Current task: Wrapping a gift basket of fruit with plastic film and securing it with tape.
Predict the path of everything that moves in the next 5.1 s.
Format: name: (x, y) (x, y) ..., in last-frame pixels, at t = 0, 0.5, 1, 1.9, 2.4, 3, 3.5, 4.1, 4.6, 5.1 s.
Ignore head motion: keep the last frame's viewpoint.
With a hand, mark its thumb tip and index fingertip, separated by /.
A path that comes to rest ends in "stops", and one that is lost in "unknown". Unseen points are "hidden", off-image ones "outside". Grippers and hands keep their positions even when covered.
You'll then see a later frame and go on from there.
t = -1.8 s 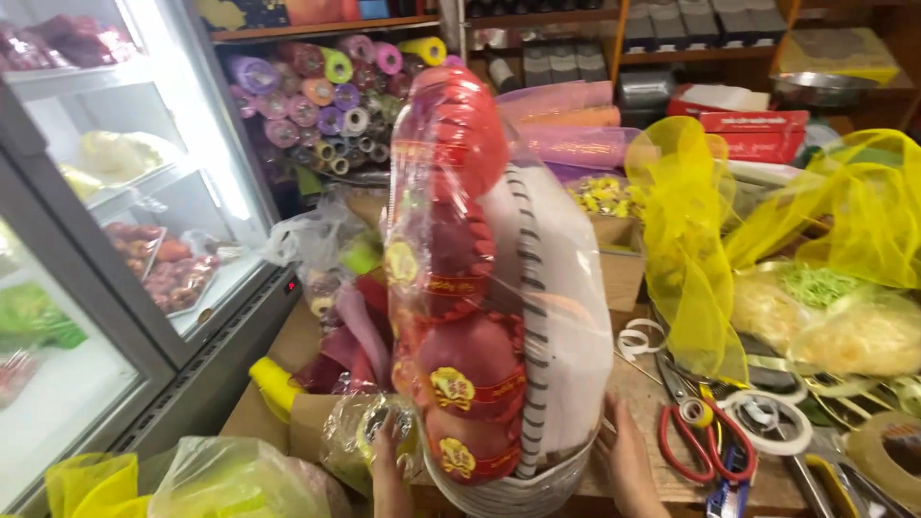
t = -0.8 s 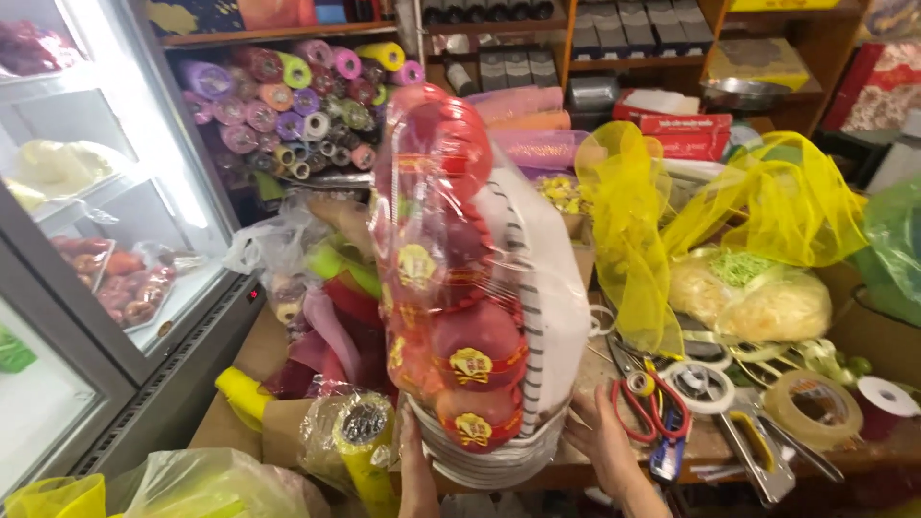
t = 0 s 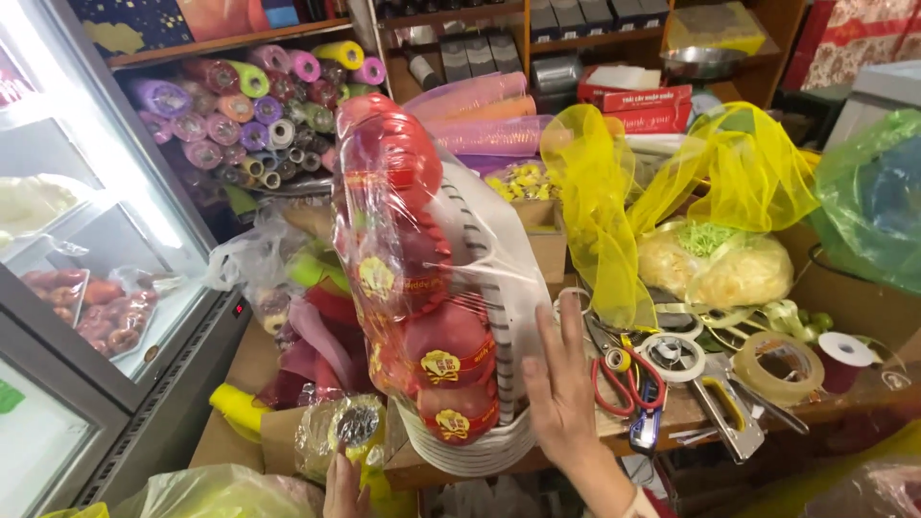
white tape roll: (669, 357) (669, 357) (669, 357) (669, 357) (669, 357) (675, 319) (660, 314) (577, 443) (543, 474) (538, 484)
white tape backing strip: hidden hidden hidden hidden hidden hidden hidden hidden (548, 403) (519, 382)
left hand: (367, 484)/(342, 441) (310, 476)/(311, 457) (312, 480)/(315, 464) outside/(329, 503) outside/(384, 507) unknown
right hand: (525, 355)/(532, 302) (490, 289)/(496, 223) (470, 286)/(490, 212) (540, 406)/(551, 374) (641, 442)/(636, 429) (674, 347)/(679, 337) (685, 340)/(675, 340) (604, 452)/(590, 411) (550, 385)/(543, 383) (494, 288)/(488, 286)

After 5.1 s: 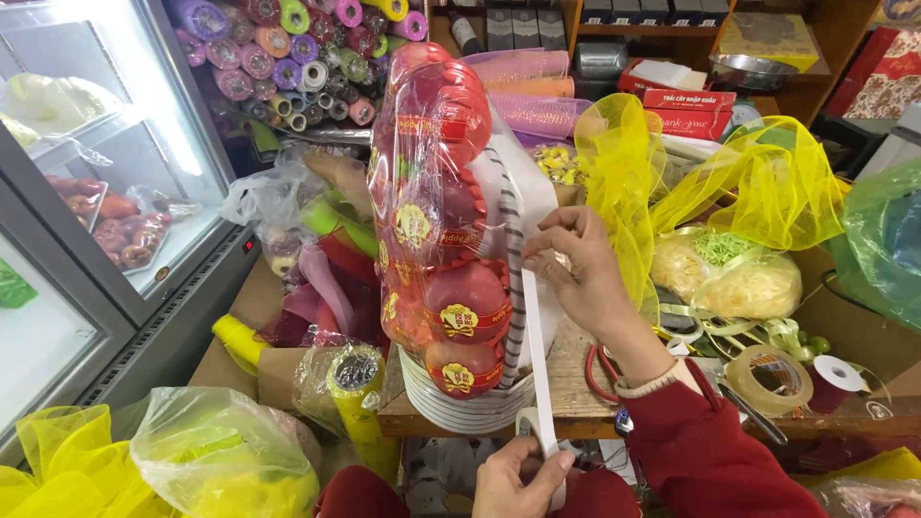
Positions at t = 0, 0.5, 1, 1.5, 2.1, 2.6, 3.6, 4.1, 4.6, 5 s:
white tape roll: (538, 449) (527, 452) (513, 458) (515, 456) (512, 452) (511, 449) (581, 493) (583, 429) (586, 367) (586, 367)
white tape backing strip: (537, 353) (527, 343) (520, 337) (520, 327) (518, 325) (515, 325) (513, 315) stops
left hand: (570, 450)/(561, 455) (551, 437)/(547, 454) (523, 424)/(527, 449) (529, 424)/(528, 453) (527, 419)/(517, 447) (535, 415)/(530, 442) (594, 502)/(593, 488) (606, 500)/(603, 497) outside/(471, 492) outside/(425, 515)
right hand: (528, 259)/(524, 257) (516, 261)/(552, 192) (511, 248)/(547, 172) (507, 277)/(544, 185) (502, 327)/(557, 233) (501, 368)/(573, 294) (495, 392)/(570, 313) (550, 342)/(586, 301) (483, 410)/(507, 356) (495, 412)/(522, 364)

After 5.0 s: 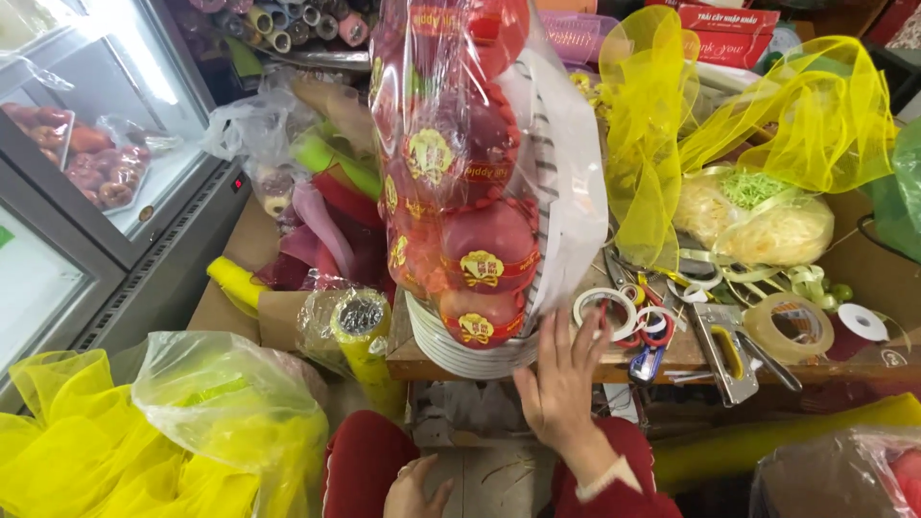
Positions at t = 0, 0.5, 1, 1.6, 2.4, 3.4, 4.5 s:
left hand: (452, 480)/(436, 454) (457, 492)/(449, 463) (462, 489)/(454, 471) (460, 490)/(455, 475) (521, 420)/(476, 352) (453, 475)/(416, 405) (462, 469)/(427, 407)
right hand: (518, 364)/(551, 315) (551, 321)/(588, 266) (549, 365)/(544, 340) (520, 334)/(532, 335) (526, 344)/(531, 339) (534, 330)/(543, 329) (541, 326)/(542, 327)

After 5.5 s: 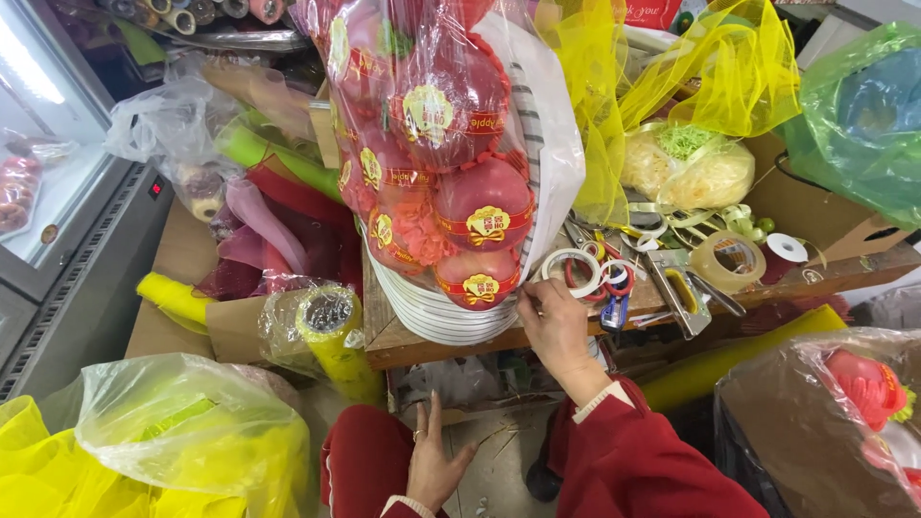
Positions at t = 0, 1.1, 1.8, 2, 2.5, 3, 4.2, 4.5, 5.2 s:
white tape backing strip: (541, 216) (541, 216) (541, 216) (541, 216) (541, 216) (541, 219) outside hidden hidden
right hand: (521, 292)/(526, 289) (521, 294)/(527, 290) (522, 298)/(527, 288) (522, 293)/(528, 285) (520, 301)/(527, 293) (519, 298)/(527, 290) outside (662, 125)/(667, 134) (511, 192)/(504, 190)

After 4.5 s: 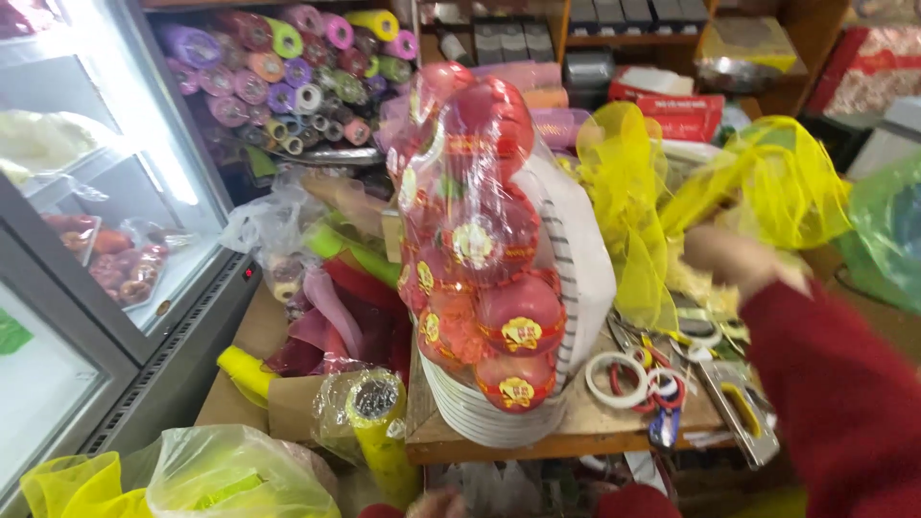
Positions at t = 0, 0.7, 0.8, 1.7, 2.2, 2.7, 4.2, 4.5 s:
film-wrapped apple gift basket: (501, 262) (500, 260) (498, 260) (500, 262) (501, 260) (496, 263) (515, 262) (520, 261)
left hand: (453, 477)/(448, 460) (490, 305)/(473, 318) (482, 313)/(469, 321) (446, 278)/(438, 289) (463, 262)/(456, 286) (487, 281)/(480, 297) (542, 299)/(533, 321) (578, 301)/(547, 313)
right hand: (687, 240)/(694, 247) (530, 303)/(524, 301) (519, 295)/(515, 294) (467, 286)/(465, 282) (481, 232)/(492, 208) (560, 237)/(556, 230) (525, 365)/(525, 296) (541, 319)/(520, 293)

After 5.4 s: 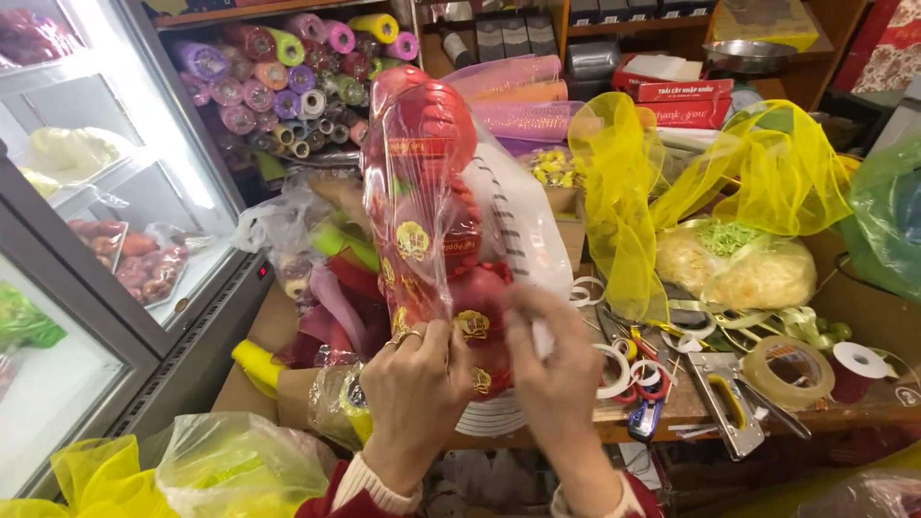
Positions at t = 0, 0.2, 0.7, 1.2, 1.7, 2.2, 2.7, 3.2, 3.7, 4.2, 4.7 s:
left hand: (454, 331)/(443, 356) (454, 338)/(449, 368) (469, 331)/(440, 333) (438, 245)/(428, 245) (467, 250)/(462, 246) (511, 282)/(485, 243) (543, 314)/(548, 282) (561, 306)/(521, 268) (549, 342)/(528, 299) (556, 352)/(533, 310) (545, 320)/(518, 311)
right hand: (506, 317)/(506, 284) (488, 264)/(517, 219) (555, 236)/(557, 225) (561, 234)/(564, 226) (464, 214)/(501, 152) (554, 236)/(502, 240) (574, 236)/(524, 240) (571, 239)/(528, 240) (564, 260)/(542, 253) (556, 273)/(540, 262) (563, 265)/(545, 255)

